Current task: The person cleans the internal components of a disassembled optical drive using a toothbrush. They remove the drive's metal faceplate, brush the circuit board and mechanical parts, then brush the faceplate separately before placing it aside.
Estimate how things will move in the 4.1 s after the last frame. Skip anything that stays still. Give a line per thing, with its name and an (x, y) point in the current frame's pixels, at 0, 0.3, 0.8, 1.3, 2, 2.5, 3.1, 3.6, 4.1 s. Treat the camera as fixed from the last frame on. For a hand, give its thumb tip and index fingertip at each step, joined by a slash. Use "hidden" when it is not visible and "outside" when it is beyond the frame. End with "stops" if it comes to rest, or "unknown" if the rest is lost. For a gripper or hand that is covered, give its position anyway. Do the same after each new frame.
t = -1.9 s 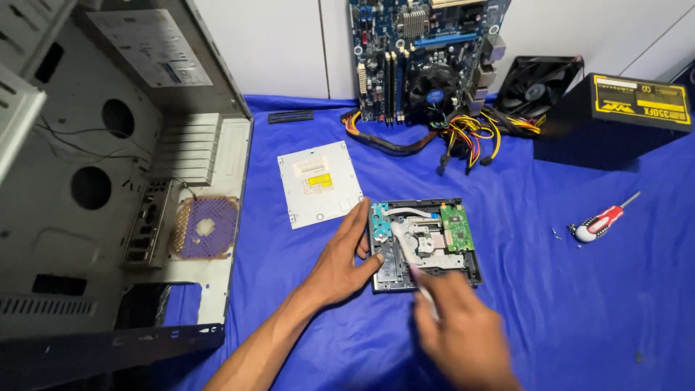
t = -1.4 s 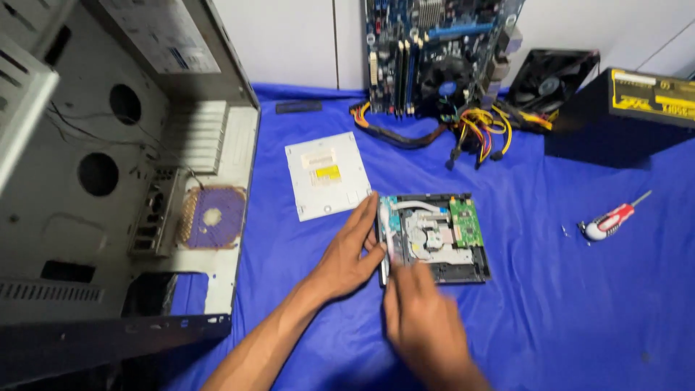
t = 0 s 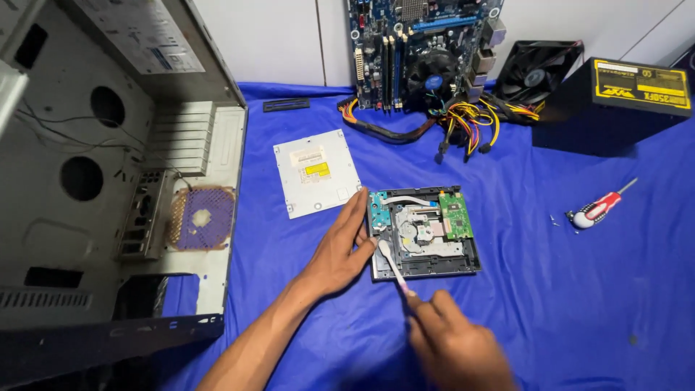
white and pink toothbrush: (400, 279) (422, 265) (493, 279) (509, 275) (503, 241) (502, 238) (501, 235) (482, 207) (487, 229)
right hand: (411, 325)/(409, 294) (468, 273)/(435, 259) (530, 294)/(510, 281) (544, 290)/(526, 277) (534, 261)/(521, 244) (531, 253)/(513, 238) (535, 248)/(517, 235) (516, 223)/(500, 212) (514, 242)/(497, 231)

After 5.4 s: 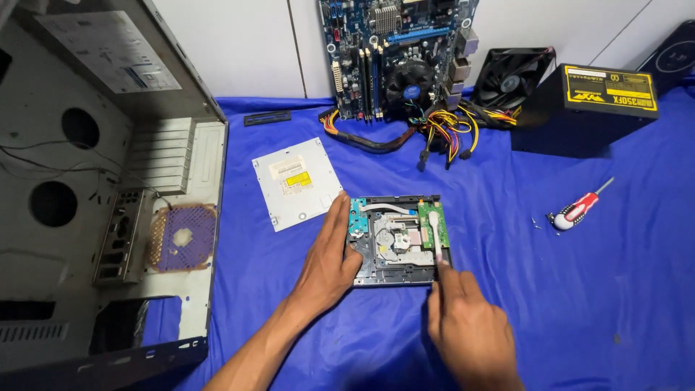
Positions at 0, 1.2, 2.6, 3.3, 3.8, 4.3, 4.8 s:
white and pink toothbrush: (439, 250) (447, 242) (398, 269) (417, 280) (423, 253) (427, 244) (418, 253)
right hand: (433, 293)/(442, 257) (448, 279)/(451, 251) (401, 316)/(404, 277) (432, 312)/(432, 288) (442, 288)/(432, 259) (448, 278)/(440, 250) (414, 289)/(422, 262)

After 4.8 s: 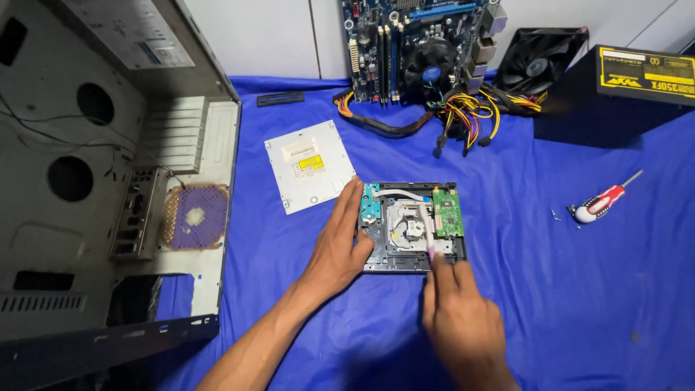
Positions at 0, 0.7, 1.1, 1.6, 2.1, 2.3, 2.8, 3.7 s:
white and pink toothbrush: (431, 243) (436, 261) (458, 260) (460, 261) (492, 242) (489, 245) (499, 230) (495, 195)
right hand: (426, 279)/(435, 252) (440, 302)/(444, 268) (465, 296)/(465, 263) (472, 301)/(469, 269) (523, 257)/(507, 239) (520, 256)/(503, 240) (529, 244)/(516, 228) (522, 207)/(512, 192)

